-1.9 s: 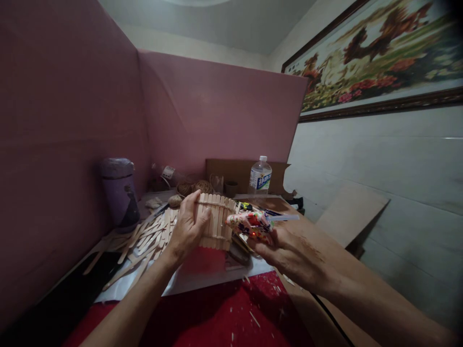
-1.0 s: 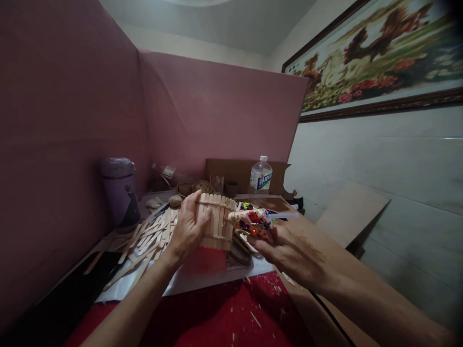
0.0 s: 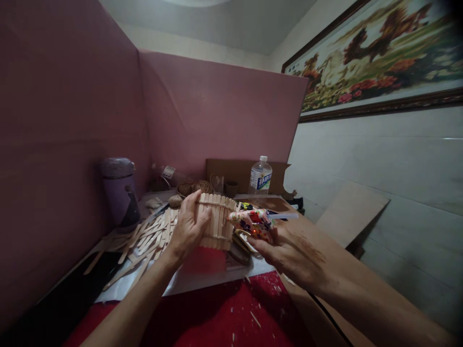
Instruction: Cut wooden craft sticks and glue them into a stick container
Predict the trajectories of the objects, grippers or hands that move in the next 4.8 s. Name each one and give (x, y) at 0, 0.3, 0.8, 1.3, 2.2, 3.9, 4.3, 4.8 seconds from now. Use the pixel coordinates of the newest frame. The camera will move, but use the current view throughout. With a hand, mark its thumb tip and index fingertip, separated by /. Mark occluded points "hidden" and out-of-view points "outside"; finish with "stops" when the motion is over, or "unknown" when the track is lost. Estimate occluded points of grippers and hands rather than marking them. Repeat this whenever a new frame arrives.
floral hot glue gun: (255, 223) (255, 222) (255, 225) (253, 229) (256, 226) (302, 220) (312, 254) hidden
right hand: (250, 235)/(249, 247) (250, 235)/(246, 245) (248, 239)/(249, 248) (248, 242)/(247, 253) (248, 238)/(243, 245) (306, 231)/(298, 230) (325, 262)/(313, 249) (283, 252)/(278, 256)

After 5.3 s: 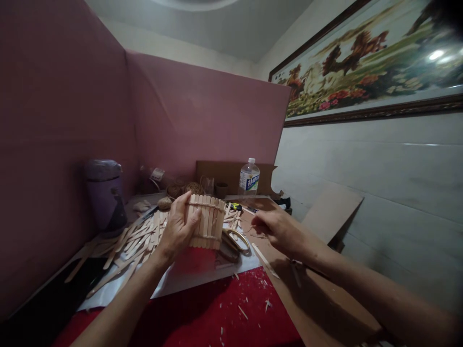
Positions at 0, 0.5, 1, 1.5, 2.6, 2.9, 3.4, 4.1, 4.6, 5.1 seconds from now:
right hand: (260, 229)/(251, 228) (222, 218)/(222, 219) (218, 218)/(223, 216) (216, 219)/(221, 217) (219, 218)/(220, 218) (218, 219)/(219, 219) (215, 222)/(223, 227) (216, 221)/(222, 226) (218, 224)/(217, 230) (218, 224)/(218, 229)

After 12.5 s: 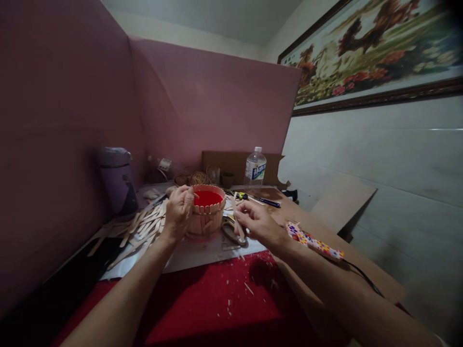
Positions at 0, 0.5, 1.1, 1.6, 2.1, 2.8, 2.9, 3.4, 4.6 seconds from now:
wooden craft stick: (238, 224) (226, 219) (211, 214) (214, 208) (214, 212) (225, 204) (226, 202) (226, 203) (217, 200)
small wooden sliver: (195, 196) hidden hidden hidden (195, 192) hidden hidden hidden (224, 201)
left hand: (192, 189)/(199, 199) (223, 211)/(219, 215) (204, 194)/(204, 210) (214, 198)/(210, 215) (194, 185)/(193, 197) (214, 197)/(206, 216) (219, 201)/(208, 219) (214, 200)/(210, 209) (222, 208)/(216, 223)
right hand: (233, 210)/(238, 217) (223, 221)/(219, 223) (223, 228)/(221, 236) (222, 225)/(225, 237) (226, 227)/(228, 242) (231, 221)/(228, 231) (232, 220)/(229, 230) (231, 221)/(227, 230) (236, 217)/(236, 219)

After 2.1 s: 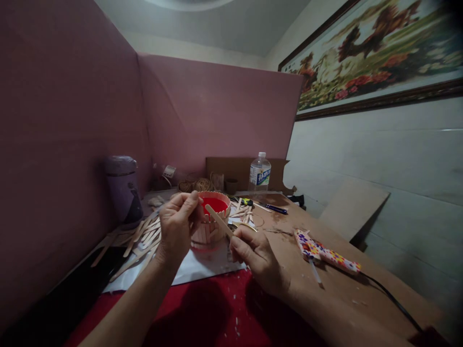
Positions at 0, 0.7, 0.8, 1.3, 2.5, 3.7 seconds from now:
wooden craft stick: (219, 221) (231, 212) (231, 210) (232, 211) (222, 208) hidden
small wooden sliver: (200, 200) hidden hidden hidden (230, 209) hidden
left hand: (199, 192)/(198, 206) (219, 205)/(211, 225) (224, 209)/(214, 229) (220, 208)/(216, 218) (228, 217)/(221, 232) (249, 233)/(239, 247)
right hand: (233, 237)/(235, 253) (237, 230)/(234, 241) (238, 230)/(235, 240) (238, 230)/(234, 240) (243, 226)/(243, 228) (241, 222)/(243, 230)

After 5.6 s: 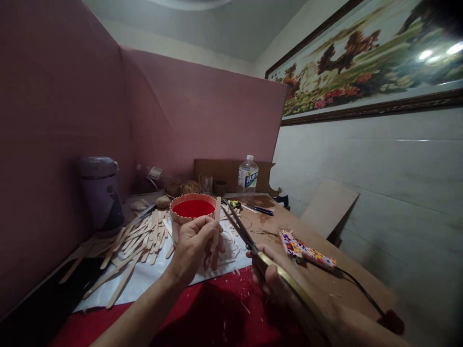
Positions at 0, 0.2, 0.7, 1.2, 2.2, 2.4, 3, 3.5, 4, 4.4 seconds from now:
wooden craft stick: (218, 212) (220, 217) (221, 226) (219, 227) (231, 210) hidden hidden hidden hidden hidden
gold-handled scissors: (253, 251) (247, 251) (243, 251) (241, 253) (248, 247) (248, 235) (242, 228) (248, 226) (225, 200) (212, 197)
left hand: (220, 220)/(220, 234) (222, 223)/(222, 240) (227, 224)/(225, 240) (225, 222)/(222, 239) (234, 214)/(230, 234) (235, 208)/(228, 224) (234, 208)/(224, 221) (233, 219)/(228, 233) (232, 244)/(236, 249) (232, 248)/(234, 256)
right hand: (269, 255)/(265, 269) (247, 275)/(241, 265) (247, 270)/(232, 263) (245, 271)/(233, 268) (236, 260)/(240, 263) (244, 229)/(238, 250) (233, 221)/(233, 240) (237, 223)/(239, 233) (221, 203)/(222, 206) (209, 202)/(213, 201)

